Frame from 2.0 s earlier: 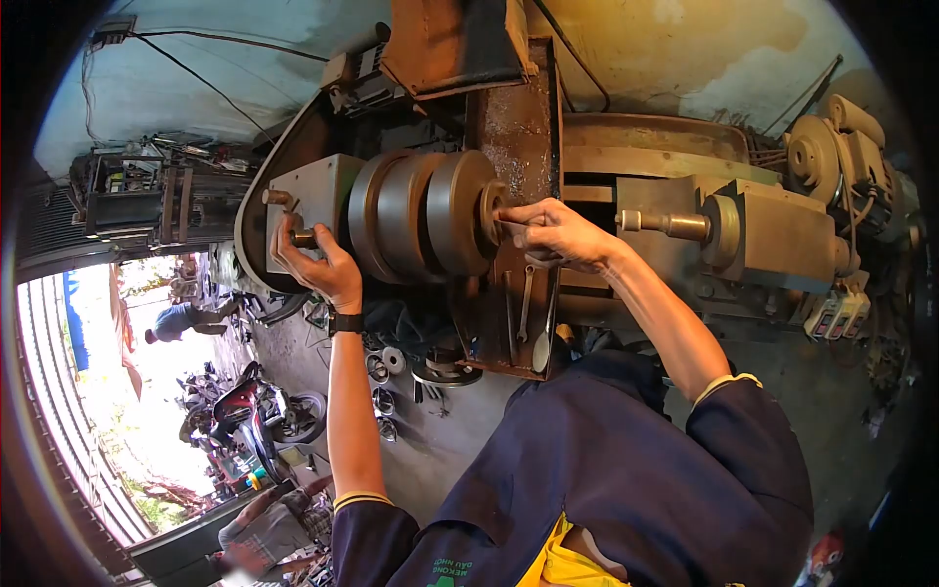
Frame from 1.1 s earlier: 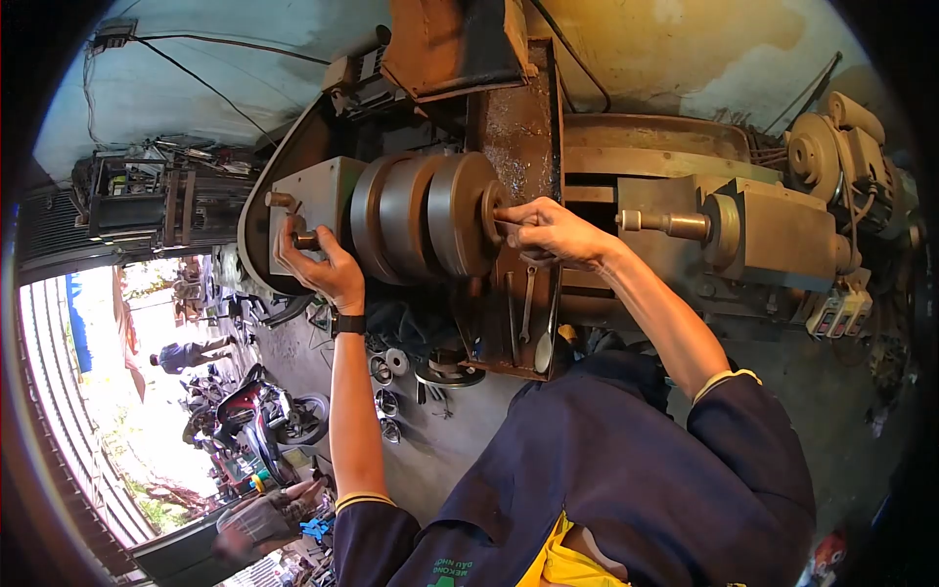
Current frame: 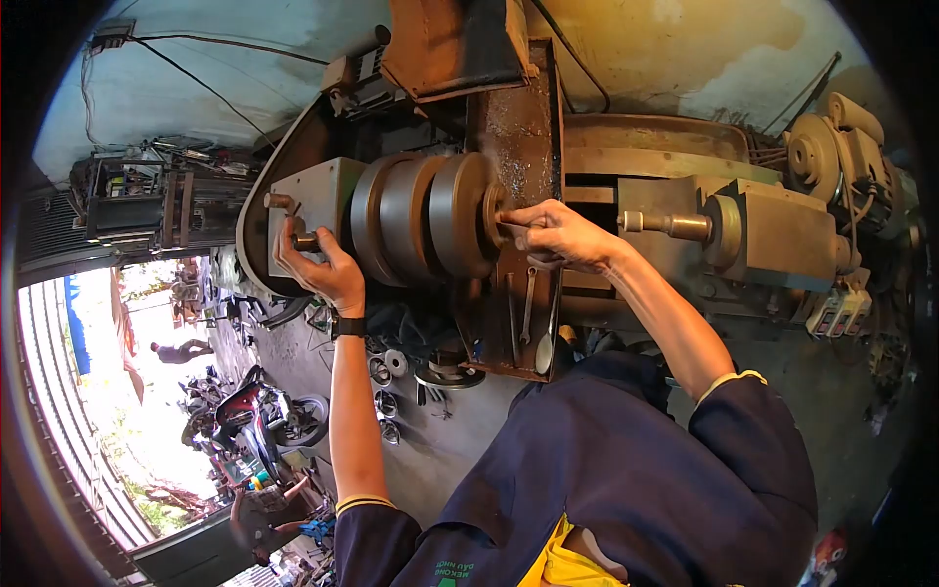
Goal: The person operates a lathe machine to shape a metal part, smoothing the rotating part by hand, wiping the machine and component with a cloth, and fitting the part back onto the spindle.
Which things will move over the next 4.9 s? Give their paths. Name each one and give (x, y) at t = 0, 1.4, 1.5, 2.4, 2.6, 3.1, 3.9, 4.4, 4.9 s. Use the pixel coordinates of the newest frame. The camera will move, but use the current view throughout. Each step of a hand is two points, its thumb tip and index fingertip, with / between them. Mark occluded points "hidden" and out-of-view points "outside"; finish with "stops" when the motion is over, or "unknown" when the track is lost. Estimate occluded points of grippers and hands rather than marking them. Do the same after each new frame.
dark cloth rag: (408, 321) (408, 321) (408, 321) (408, 321) (408, 321) (408, 321) (408, 321) (408, 321) (386, 314)
thin abrasive stick: (503, 219) (504, 219) (504, 218) (505, 221) (507, 223) (591, 272) hidden hidden hidden
left hand: (320, 228)/(290, 221) (321, 229)/(291, 221) (321, 229)/(291, 221) (320, 228)/(290, 221) (319, 232)/(288, 223) (324, 290)/(285, 285) (649, 402)/(677, 376) (498, 399)/(500, 393) (363, 319)/(340, 321)
right hand: (518, 242)/(488, 227) (516, 242)/(484, 230) (518, 242)/(486, 226) (519, 243)/(490, 231) (519, 245)/(489, 234) (614, 306)/(608, 285) (822, 350)/(822, 351) (785, 323)/(788, 329) (615, 379)/(627, 355)

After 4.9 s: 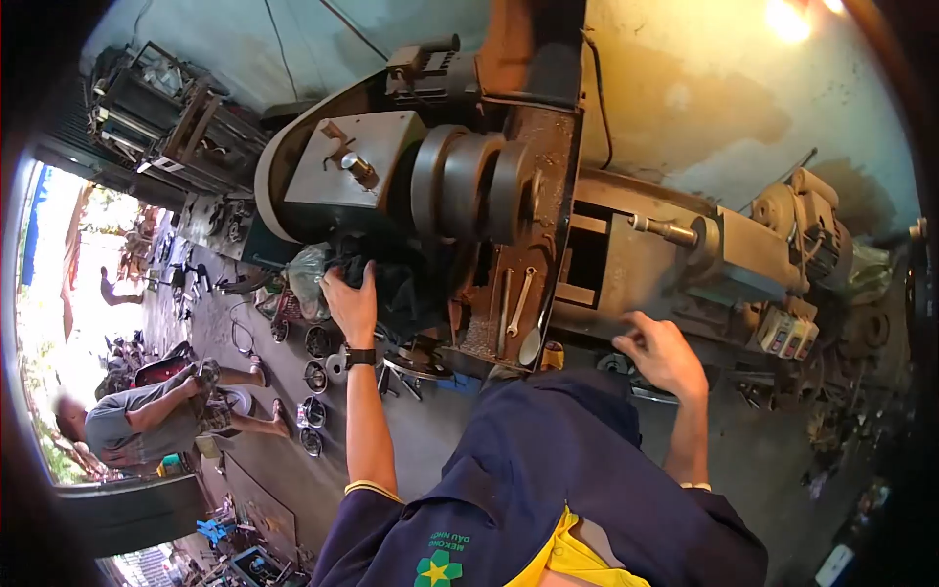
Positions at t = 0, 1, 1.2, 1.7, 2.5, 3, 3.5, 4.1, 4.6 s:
dark cloth rag: (384, 279) (387, 349) (566, 398) (663, 428) (642, 404) (622, 378) (612, 359) (556, 211) (552, 247)
left hand: (368, 270)/(342, 268) (242, 432)/(251, 369) (388, 397)/(431, 305) (623, 436)/(620, 425) (572, 352)/(575, 326) (667, 360)/(655, 365) (634, 298)/(630, 271) (473, 129)/(442, 137) (449, 280)/(434, 263)
right hand: (619, 343)/(627, 327) (495, 425)/(500, 384) (677, 480)/(695, 436) (725, 493)/(726, 474) (731, 464)/(730, 456) (639, 411)/(656, 388) (625, 366)/(631, 359) (559, 230)/(583, 186) (553, 220)/(552, 187)

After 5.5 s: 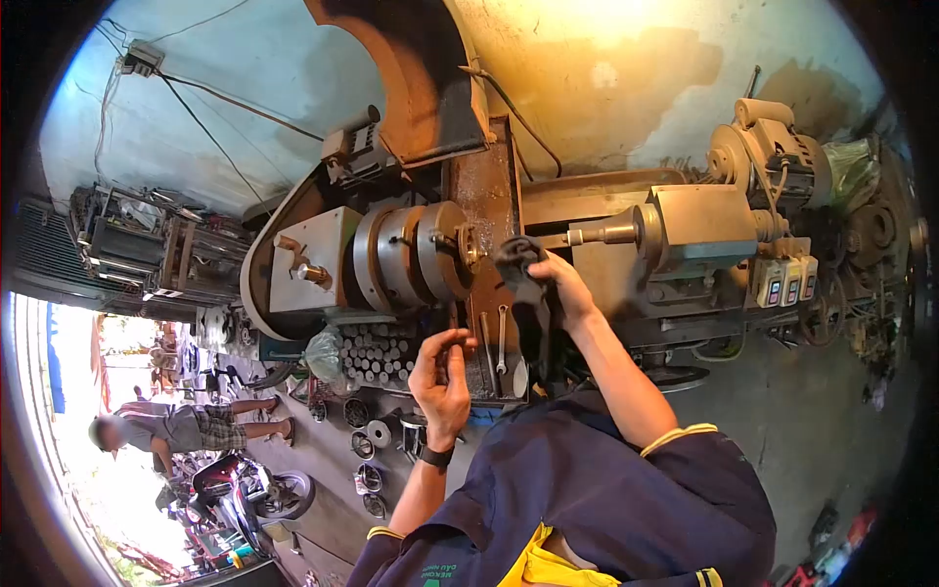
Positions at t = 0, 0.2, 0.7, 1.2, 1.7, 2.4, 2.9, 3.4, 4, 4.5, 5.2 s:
dark cloth rag: (531, 293) (541, 352) (596, 366) (592, 352) (564, 309) (530, 319) (546, 315) (551, 328) (544, 327) (582, 361) (314, 358)
left hand: (458, 346)/(458, 329) (495, 318)/(494, 279) (592, 353)/(592, 343) (455, 215)/(454, 208) (387, 204)/(374, 216) (383, 343)/(379, 329) (393, 199)/(380, 202) (374, 234)/(358, 231) (443, 391)/(439, 378) (541, 377)/(549, 363) (341, 377)/(320, 370)
right hand: (529, 272)/(510, 261) (548, 341)/(522, 330) (643, 368)/(636, 333) (595, 351)/(590, 317) (501, 273)/(488, 224) (489, 264)/(480, 240) (507, 257)/(514, 242) (493, 266)/(484, 229) (485, 260)/(481, 234) (582, 356)/(577, 287) (340, 405)/(330, 371)

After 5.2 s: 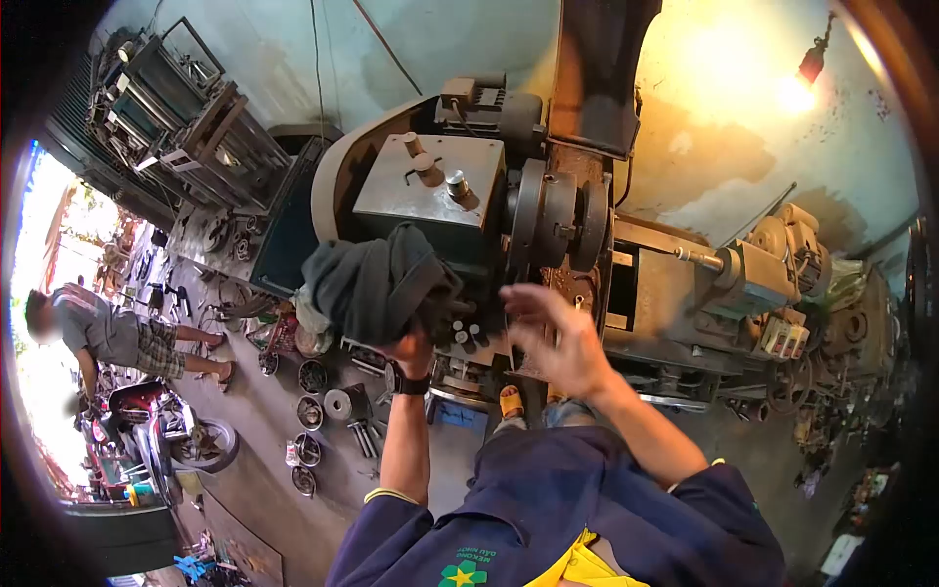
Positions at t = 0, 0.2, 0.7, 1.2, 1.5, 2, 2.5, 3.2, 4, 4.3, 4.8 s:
dark cloth rag: (379, 286) (437, 289) (437, 311) stops
small metal pin with roller bearing: (461, 189) (461, 189) (497, 255) (650, 267) (632, 252) (615, 231) stops
left hand: (422, 315)/(394, 301) (444, 319)/(412, 296) (500, 290)/(480, 248) (632, 261)/(642, 220) (560, 175)/(560, 160) (548, 179)/(553, 162) unknown
right hand: (512, 331)/(516, 287) (491, 225)/(489, 196) (499, 255)/(501, 243) (656, 280)/(651, 262) (639, 260)/(635, 250) (620, 239)/(622, 226) (620, 237)/(622, 223) (633, 214)/(617, 210) (617, 187)/(584, 197) (623, 230)/(612, 235) (619, 332)/(616, 326)

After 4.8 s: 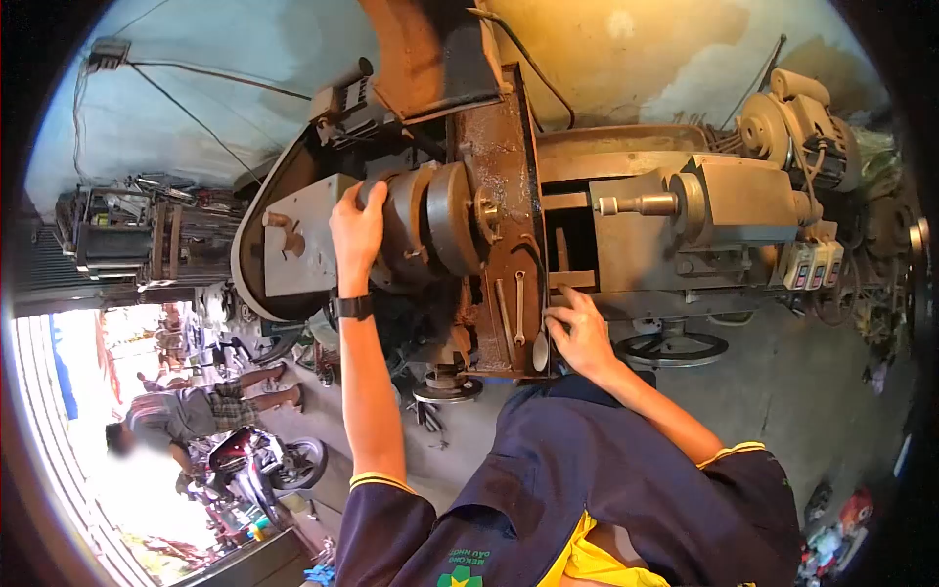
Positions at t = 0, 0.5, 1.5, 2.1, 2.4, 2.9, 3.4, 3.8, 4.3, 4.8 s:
small metal pin with roller bearing: (491, 213) (491, 213) hidden hidden hidden (445, 200) (477, 343) (520, 327) (540, 240) (499, 211)
long metal bar tool: hidden hidden (446, 334) (461, 323) (451, 314) (517, 396) (505, 337) hidden hidden hidden
left hand: (378, 184)/(363, 185) (370, 193)/(354, 189) (475, 198)/(485, 172) (494, 234)/(487, 199) (506, 223)/(500, 198) (429, 187)/(466, 198) (478, 364)/(470, 336) (518, 344)/(508, 316) (403, 240)/(387, 221) (372, 203)/(367, 186)
right hand: (552, 321)/(550, 312) (518, 361)/(541, 340) (480, 389)/(450, 374) (466, 341)/(456, 332) (452, 333)/(445, 318) (519, 395)/(508, 389) (512, 346)/(517, 324) (528, 330)/(523, 316) (541, 247)/(534, 237) (504, 220)/(506, 198)

